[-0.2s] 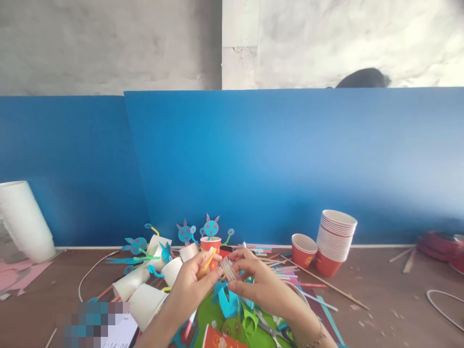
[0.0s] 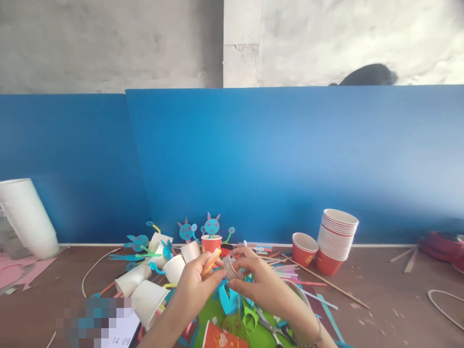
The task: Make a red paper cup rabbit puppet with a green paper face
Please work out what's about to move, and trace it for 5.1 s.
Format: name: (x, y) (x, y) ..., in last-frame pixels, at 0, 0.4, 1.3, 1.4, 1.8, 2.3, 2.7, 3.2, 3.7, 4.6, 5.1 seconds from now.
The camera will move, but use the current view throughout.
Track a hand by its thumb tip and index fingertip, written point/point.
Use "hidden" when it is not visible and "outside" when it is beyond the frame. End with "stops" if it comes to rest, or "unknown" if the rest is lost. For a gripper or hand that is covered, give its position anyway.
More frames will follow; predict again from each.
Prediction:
bunch of yellow and orange straws: (210, 261) (215, 264) (207, 254) (210, 259) (213, 264) (221, 272) (221, 271) (216, 270) (216, 270) (219, 269) (222, 275)
roll of clear tape: (231, 268) (233, 268) (229, 266) (229, 267) (230, 274) (233, 280) (231, 278) (229, 277) (230, 277) (236, 272) (237, 273)
left hand: (227, 268)/(223, 269) (227, 267)/(225, 274) (218, 255)/(221, 248) (224, 265)/(226, 248) (227, 268)/(230, 261) (224, 276)/(235, 265) (225, 275)/(234, 268) (223, 271)/(231, 268) (225, 272)/(231, 271) (226, 275)/(227, 274) (223, 276)/(225, 281)
right hand: (228, 282)/(230, 284) (232, 285)/(232, 288) (228, 278)/(228, 278) (232, 282)/(226, 276) (238, 289)/(228, 292) (233, 276)/(240, 294) (238, 280)/(235, 294) (239, 277)/(228, 286) (238, 274)/(229, 293) (232, 282)/(231, 288) (230, 286)/(226, 290)

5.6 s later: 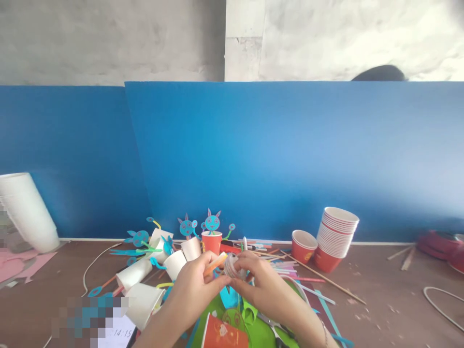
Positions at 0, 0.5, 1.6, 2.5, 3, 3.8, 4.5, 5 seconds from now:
bunch of yellow and orange straws: (215, 264) (217, 265) (214, 265) (210, 257) (215, 251) (223, 260) stops
left hand: (230, 273)/(226, 269) (229, 272)/(226, 275) (225, 264)/(219, 277) (225, 259)/(216, 270) (221, 249)/(221, 261) (230, 260)/(232, 276) (233, 264)/(232, 282) (225, 258)/(226, 283)
right hand: (232, 279)/(233, 284) (233, 281)/(233, 285) (227, 278)/(235, 286) (244, 283)/(227, 274) (242, 260)/(243, 272) (227, 256)/(232, 275) (227, 256)/(233, 276) (229, 260)/(237, 279)

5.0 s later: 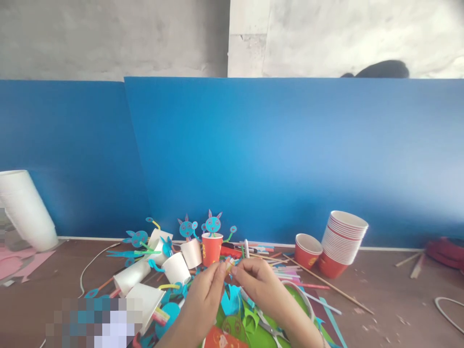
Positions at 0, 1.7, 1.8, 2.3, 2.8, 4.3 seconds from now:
bunch of yellow and orange straws: (226, 265) (228, 281) (229, 280) (234, 313) (239, 319) (215, 273)
roll of clear tape: hidden (239, 283) (239, 283) (235, 287) (236, 271) (227, 272)
left hand: (226, 263)/(226, 290) (230, 269)/(223, 298) (230, 270)/(223, 300) (245, 298)/(231, 343) (250, 307)/outside (228, 269)/(228, 287)
right hand: (230, 265)/(238, 286) (229, 301)/(226, 287) (230, 302)/(225, 287) (239, 296)/(222, 280) (235, 269)/(223, 253) (232, 286)/(220, 258)

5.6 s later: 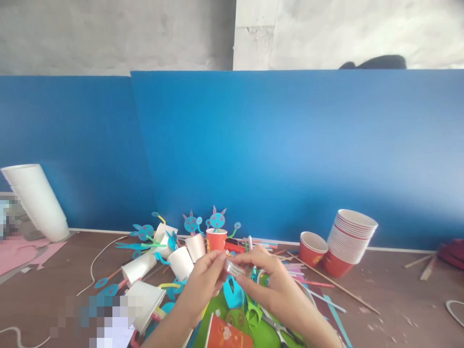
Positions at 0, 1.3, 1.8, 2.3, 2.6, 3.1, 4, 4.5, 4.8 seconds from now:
bunch of yellow and orange straws: (222, 263) (238, 282) (239, 291) (232, 288) (219, 275) (224, 254) (225, 258) (220, 273) (226, 264)
left hand: (231, 252)/(228, 265) (245, 276)/(233, 281) (250, 294)/(230, 283) (248, 290)/(242, 287) (238, 270)/(237, 272) (230, 253)/(228, 265) (230, 253)/(227, 264) (231, 257)/(230, 259) (228, 268)/(237, 250)
right hand: (238, 275)/(228, 263) (246, 298)/(220, 279) (240, 269)/(226, 261) (230, 276)/(231, 272) (228, 276)/(232, 261) (233, 269)/(231, 264) (237, 275)/(233, 265) (235, 277)/(230, 273) (234, 270)/(228, 262)

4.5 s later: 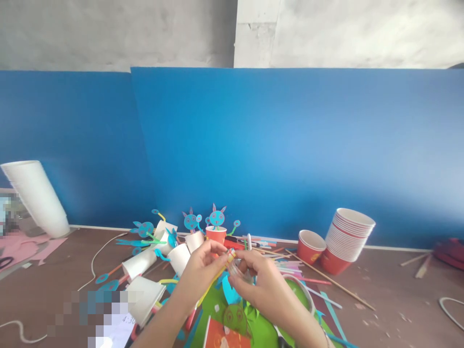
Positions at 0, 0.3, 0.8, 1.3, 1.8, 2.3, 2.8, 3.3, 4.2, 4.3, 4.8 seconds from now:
bunch of yellow and orange straws: (220, 270) (225, 260) (228, 255) (222, 258) (227, 256) (225, 261) (225, 280) (227, 279) (232, 287) stops
roll of clear tape: (239, 270) (241, 267) (239, 268) (241, 272) (241, 274) (238, 276) (234, 307) (227, 302) (234, 311) (236, 311) (231, 306)
black-handled scissors: (278, 330) (278, 330) (278, 330) (278, 330) (278, 330) (278, 330) (282, 340) (287, 326) (264, 309) (263, 307) (260, 306)
left hand: (230, 254)/(229, 256) (228, 265)/(236, 247) (224, 264)/(233, 252) (231, 254)/(235, 259) (235, 253)/(235, 264) (233, 259)/(226, 270) (233, 281)/(229, 281) (228, 279)/(232, 283) (239, 284)/(237, 292) (239, 284)/(237, 291) (237, 281)/(237, 292)
right hand: (234, 273)/(229, 269) (233, 267)/(227, 258) (234, 267)/(233, 241) (237, 270)/(234, 246) (238, 275)/(230, 249) (240, 276)/(232, 251) outside/(278, 315) (310, 341)/(284, 325) (268, 319)/(263, 318) (266, 317)/(265, 320) (266, 319)/(259, 308)

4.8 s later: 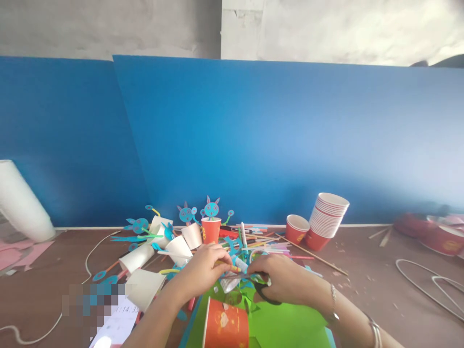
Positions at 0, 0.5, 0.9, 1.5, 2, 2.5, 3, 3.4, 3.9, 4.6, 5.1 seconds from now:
bunch of yellow and orange straws: (229, 268) (229, 267) (228, 266) (221, 241) (225, 255) (218, 241) (221, 245) (221, 245) (222, 248) (219, 256) (220, 255)
roll of clear tape: (230, 283) (228, 282) (228, 282) (208, 281) stops
black-handled scissors: (255, 280) (254, 280) (253, 278) (259, 256) (239, 251) (246, 257) (247, 258) (247, 260) (248, 259) (250, 264) (252, 265)
left hand: (234, 263)/(234, 272) (237, 262)/(233, 270) (233, 261)/(231, 269) (221, 238)/(222, 240) (231, 250)/(228, 256) (226, 241)/(226, 246) (229, 244)/(229, 253) (229, 244)/(228, 255) (231, 246)/(231, 256) (229, 250)/(231, 260) (227, 249)/(229, 260)
right hand: (261, 292)/(254, 284) (258, 291)/(260, 291) (258, 287)/(258, 288) (246, 261)/(247, 252) (223, 265)/(228, 244) (234, 270)/(233, 248) (234, 276)/(233, 260) (233, 273)/(237, 270) (234, 278)/(233, 263) (235, 284)/(236, 271) (236, 282)/(240, 275)

